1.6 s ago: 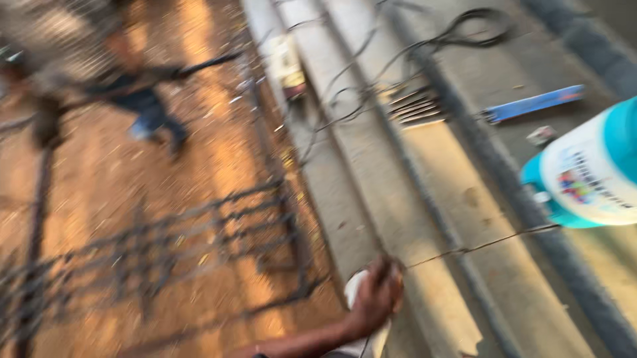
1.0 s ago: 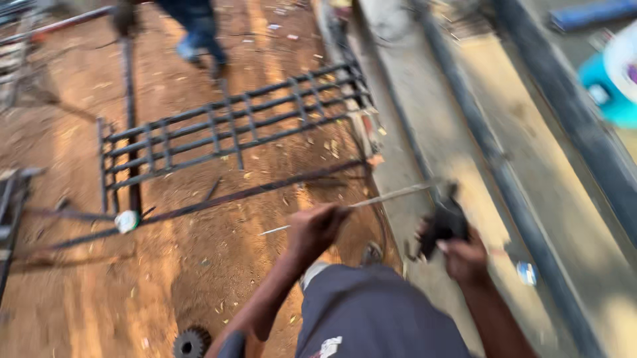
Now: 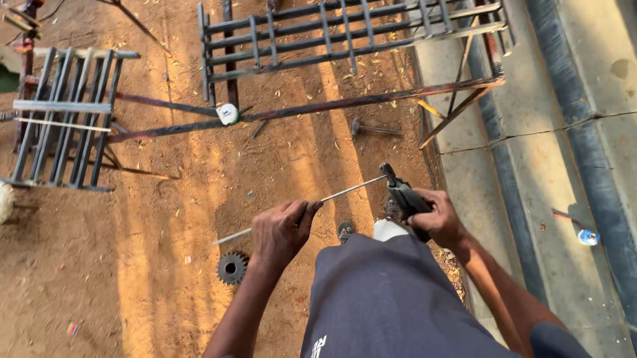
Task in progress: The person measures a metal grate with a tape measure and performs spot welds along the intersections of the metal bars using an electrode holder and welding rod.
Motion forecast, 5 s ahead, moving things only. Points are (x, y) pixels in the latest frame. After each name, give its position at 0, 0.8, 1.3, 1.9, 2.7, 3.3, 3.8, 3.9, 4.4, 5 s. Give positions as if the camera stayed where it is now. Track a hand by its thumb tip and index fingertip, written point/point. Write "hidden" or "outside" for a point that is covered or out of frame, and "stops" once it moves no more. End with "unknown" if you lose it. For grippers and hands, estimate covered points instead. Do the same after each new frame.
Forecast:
black electrode holder with cable: (406, 201) (403, 179) (429, 154) (451, 134) (448, 104) (426, 93) (524, 41) (523, 54) (475, 73) (422, 81)
thin grey welding rod: (302, 207) (291, 162) (325, 139) (342, 115) (369, 28) (413, 0) (426, 3) (428, 4) (439, 6) (379, 27)
left hand: (319, 205)/(303, 216) (311, 166)/(293, 167) (342, 140)/(326, 145) (350, 116)/(331, 117) (350, 24)/(346, 6) (374, 123)/(386, 122) (388, 129)/(382, 133) (390, 133)/(380, 133) (428, 124)/(430, 121) (414, 99)/(409, 110)
right hand: (417, 222)/(401, 208) (407, 206)/(391, 176) (435, 178)/(419, 157) (458, 149)/(433, 134) (437, 120)/(440, 97) (397, 101)/(435, 84) (514, 36)/(540, 25) (499, 51)/(539, 37) (444, 86)/(477, 72) (401, 105)/(432, 63)

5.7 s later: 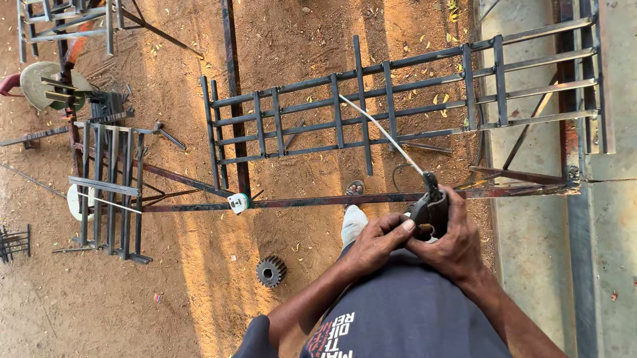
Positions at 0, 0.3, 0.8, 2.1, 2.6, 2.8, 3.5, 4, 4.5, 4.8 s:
black electrode holder with cable: (430, 209) (430, 211) (432, 219) (422, 215) (423, 212) (422, 211) (421, 190) (461, 169) (469, 171) (468, 171)
thin grey welding rod: (385, 131) (384, 133) (388, 130) (381, 140) (381, 140) (379, 138) (376, 127) (408, 101) (414, 109) (416, 113)
left hand: (411, 225)/(424, 227) (412, 228)/(423, 226) (416, 234)/(418, 232) (407, 231)/(413, 226) (408, 230)/(415, 227) (405, 227)/(414, 226) (403, 203)/(414, 208) (436, 182)/(443, 189) (446, 182)/(452, 192) (446, 183)/(453, 192)
right hand: (403, 234)/(443, 186) (407, 236)/(443, 189) (405, 240)/(445, 198) (398, 239)/(433, 197) (399, 240)/(432, 195) (397, 238)/(432, 191) (401, 218)/(431, 171) (434, 195)/(466, 156) (446, 199)/(476, 154) (445, 200)/(474, 154)

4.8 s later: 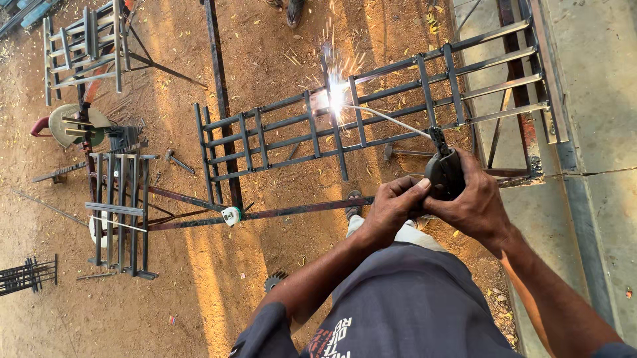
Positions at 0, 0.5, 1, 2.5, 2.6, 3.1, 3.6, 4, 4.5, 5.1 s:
black electrode holder with cable: (444, 169) (443, 170) (443, 168) (467, 167) (466, 168) (466, 167) (467, 166) (466, 167) (458, 221) (339, 245)
thin grey welding rod: (387, 117) (387, 119) (386, 118) (410, 113) (410, 114) (409, 112) (409, 112) (409, 113) (428, 104) (341, 155)
left hand: (423, 182)/(433, 190) (422, 183)/(431, 193) (422, 181)/(433, 190) (442, 180)/(450, 189) (443, 180)/(452, 188) (444, 178)/(454, 186) (444, 177)/(454, 185) (444, 178)/(453, 187) (410, 217)/(417, 229) (328, 240)/(338, 245)
right hand: (424, 199)/(449, 152) (423, 201)/(445, 157) (424, 199)/(441, 164) (443, 199)/(466, 158) (442, 199)/(465, 159) (445, 198)/(465, 160) (444, 196)/(466, 157) (444, 196)/(464, 159) (430, 252)/(463, 200) (334, 270)/(344, 241)

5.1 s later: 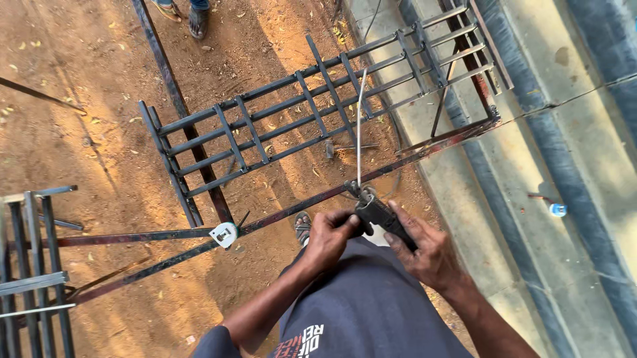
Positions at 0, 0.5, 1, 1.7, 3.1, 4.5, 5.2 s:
black electrode holder with cable: (378, 215) (371, 217) (373, 212) (375, 213) (363, 220) stops
thin grey welding rod: (359, 125) (349, 141) (350, 140) (353, 143) (333, 144) (335, 155) (335, 153)
left hand: (358, 217)/(366, 220) (353, 223)/(360, 223) (355, 219)/(362, 218) (358, 218)/(366, 220) (348, 226)/(355, 224) stops
right hand: (388, 238)/(394, 203) (379, 241)/(382, 207) (382, 236)/(385, 203) (384, 237)/(386, 203) (374, 243)/(374, 211) stops

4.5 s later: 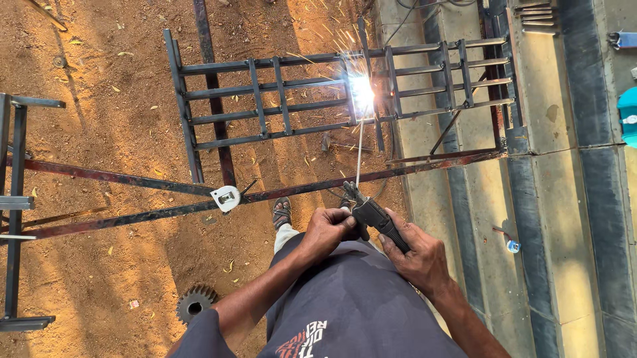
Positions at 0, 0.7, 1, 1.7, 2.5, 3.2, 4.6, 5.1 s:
black electrode holder with cable: (372, 215) (373, 215) (365, 219) (356, 219) (355, 219) (353, 217) (455, 202) (444, 196)
thin grey welding rod: (360, 142) (361, 140) (345, 140) (335, 144) (335, 146) (335, 147) (410, 144) (402, 141)
left hand: (355, 219)/(361, 222) (356, 218)/(361, 220) (349, 225)/(354, 226) (341, 226)/(347, 229) (339, 226)/(346, 228) (338, 223)/(344, 225) (445, 219)/(439, 214) (431, 213)/(423, 210)
right hand: (382, 239)/(389, 207) (382, 238)/(390, 208) (376, 243)/(382, 212) (367, 242)/(370, 212) (365, 244)/(368, 212) (363, 242)/(367, 210) (437, 233)/(462, 189) (433, 227)/(457, 179)

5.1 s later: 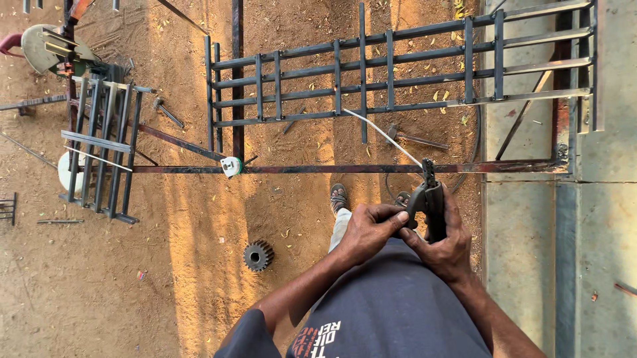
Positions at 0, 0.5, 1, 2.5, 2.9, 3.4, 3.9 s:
black electrode holder with cable: (428, 202) (427, 202) (429, 203) (474, 212) (543, 221) (456, 225) (416, 231)
thin grey welding rod: (384, 134) (383, 134) (386, 138) (434, 135) (499, 127) (441, 136) (416, 149)
left hand: (405, 217)/(407, 214) (405, 217)/(405, 213) (405, 219)/(407, 217) (449, 227)/(450, 224) (516, 245)/(509, 233) (424, 236)/(434, 230) (399, 237)/(408, 242)
right hand: (401, 233)/(445, 185) (402, 232)/(443, 185) (403, 234)/(446, 186) (442, 244)/(499, 196) (510, 259)/(575, 204) (455, 252)/(477, 221) (417, 259)/(433, 232)

